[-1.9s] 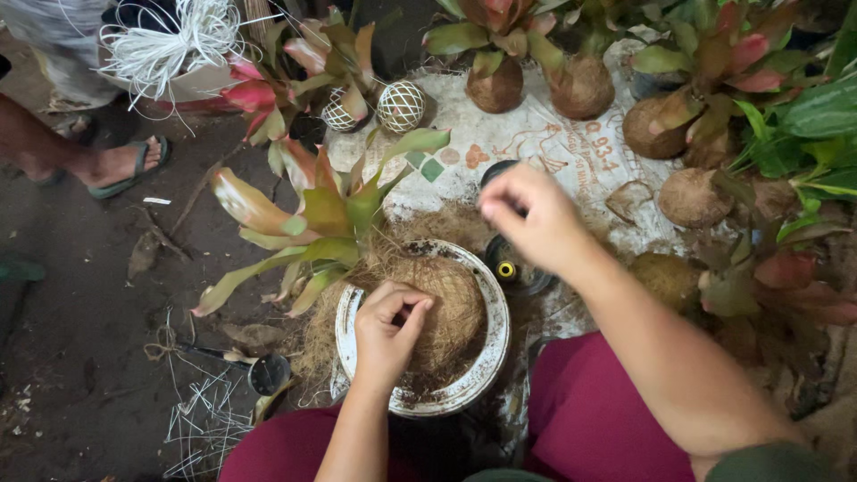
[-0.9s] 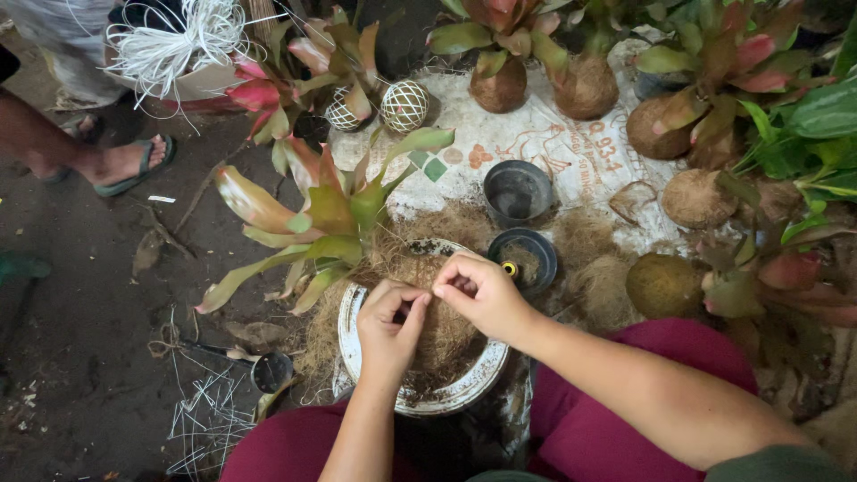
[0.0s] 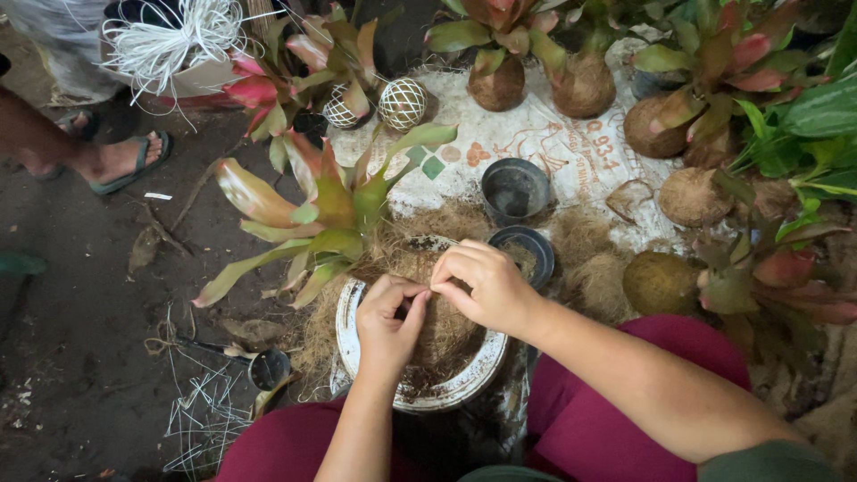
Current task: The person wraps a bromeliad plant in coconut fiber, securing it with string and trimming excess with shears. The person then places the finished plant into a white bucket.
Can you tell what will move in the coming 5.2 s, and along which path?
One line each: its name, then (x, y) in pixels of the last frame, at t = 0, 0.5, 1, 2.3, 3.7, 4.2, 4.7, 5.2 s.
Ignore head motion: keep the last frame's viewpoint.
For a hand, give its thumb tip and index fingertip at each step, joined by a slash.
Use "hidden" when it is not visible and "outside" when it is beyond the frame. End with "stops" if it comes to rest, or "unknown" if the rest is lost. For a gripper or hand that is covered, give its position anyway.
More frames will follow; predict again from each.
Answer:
thin thread: (430, 289) (428, 292) (431, 291) (432, 282) (414, 296) (418, 308) (422, 296) (421, 299)
right hand: (436, 287)/(446, 284) (431, 294)/(440, 290) (438, 287)/(446, 285) (435, 277)/(442, 274) (421, 295)/(422, 303) (424, 316)/(425, 319) (427, 284)/(427, 291) (423, 289)/(423, 296)

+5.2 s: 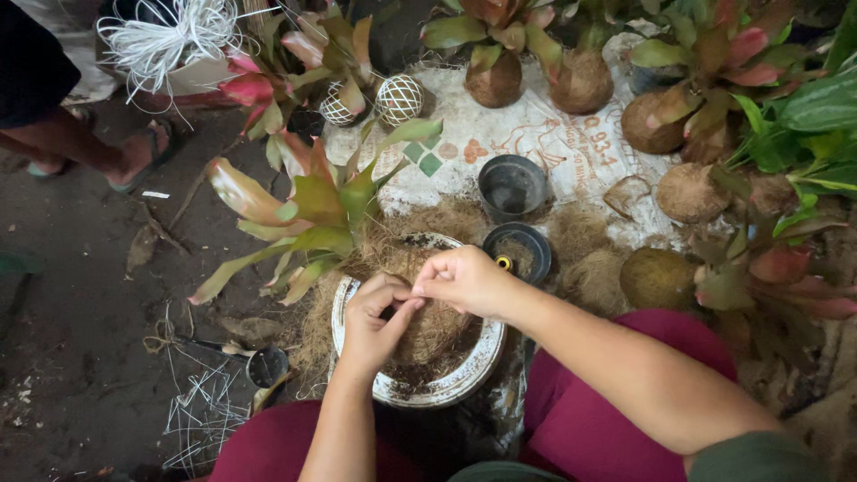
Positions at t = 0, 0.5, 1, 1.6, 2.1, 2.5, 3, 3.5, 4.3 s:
thin thread: (415, 296) (438, 297) (429, 281) (451, 231) (427, 292) (421, 293) (399, 288) (423, 293) (429, 295)
right hand: (417, 287)/(417, 294) (460, 303)/(467, 294) (437, 263)/(441, 262) (480, 158)/(482, 142) (430, 287)/(428, 295) (421, 286)/(420, 289) (415, 301)/(404, 292) (427, 291)/(431, 290) (434, 296)/(435, 297)

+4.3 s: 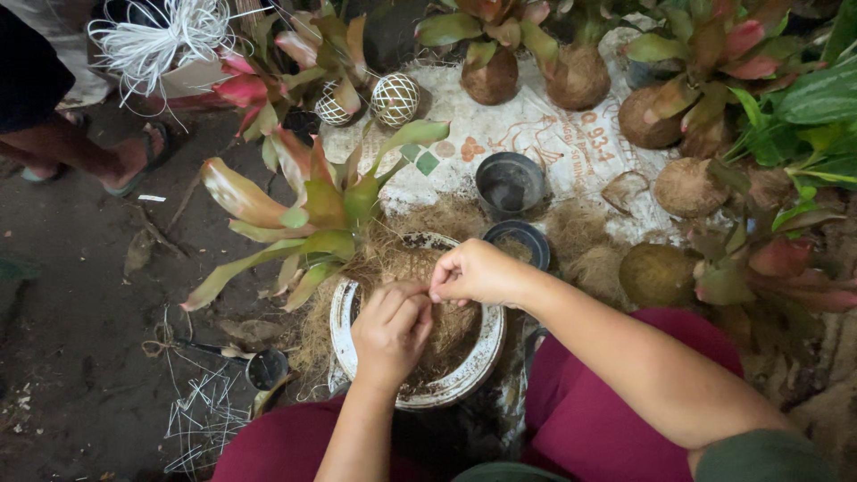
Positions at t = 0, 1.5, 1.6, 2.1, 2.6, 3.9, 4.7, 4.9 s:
thin thread: (431, 295) (429, 298) (428, 298) (428, 302) (436, 297) (417, 277) (430, 313) (429, 308)
right hand: (435, 295)/(437, 297) (434, 300)/(435, 304) (438, 300)/(437, 303) (435, 307)/(436, 306) (443, 300)/(441, 299) (416, 246)/(411, 247) (435, 318)/(448, 306) (433, 313)/(436, 308)

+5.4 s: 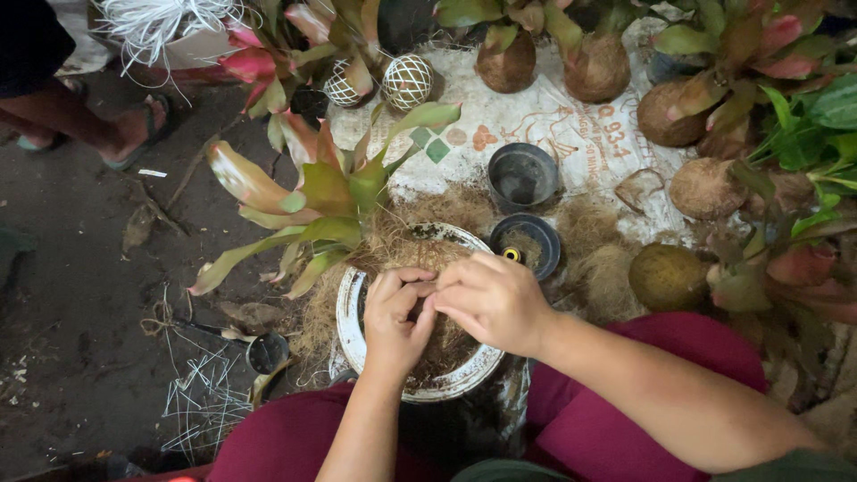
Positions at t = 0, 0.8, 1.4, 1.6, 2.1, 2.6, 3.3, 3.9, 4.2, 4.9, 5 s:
right hand: (442, 309)/(446, 300) (446, 289)/(448, 289) (450, 290)/(450, 289) (455, 301)/(450, 291) stops

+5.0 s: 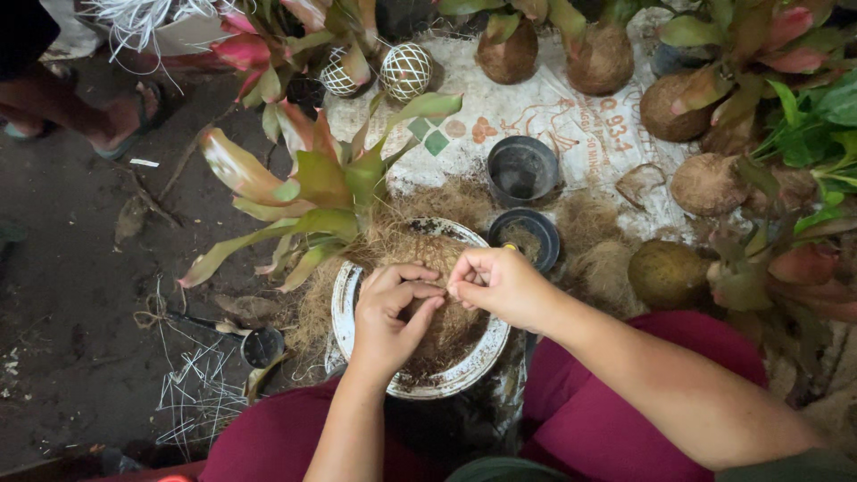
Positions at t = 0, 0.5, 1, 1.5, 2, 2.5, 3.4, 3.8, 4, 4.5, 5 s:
thin thread: (449, 291) (448, 285) (440, 300) (442, 286) (456, 241) (437, 303) (439, 287) stops
right hand: (452, 291)/(453, 292) (453, 282)/(452, 284) (441, 306)/(446, 306) (452, 263)/(449, 270) (469, 186)/(472, 198) (440, 310)/(444, 309) (443, 286)/(446, 285) (445, 287)/(448, 287) (445, 289)/(447, 289) (448, 277)/(448, 282) (448, 288)/(444, 286)

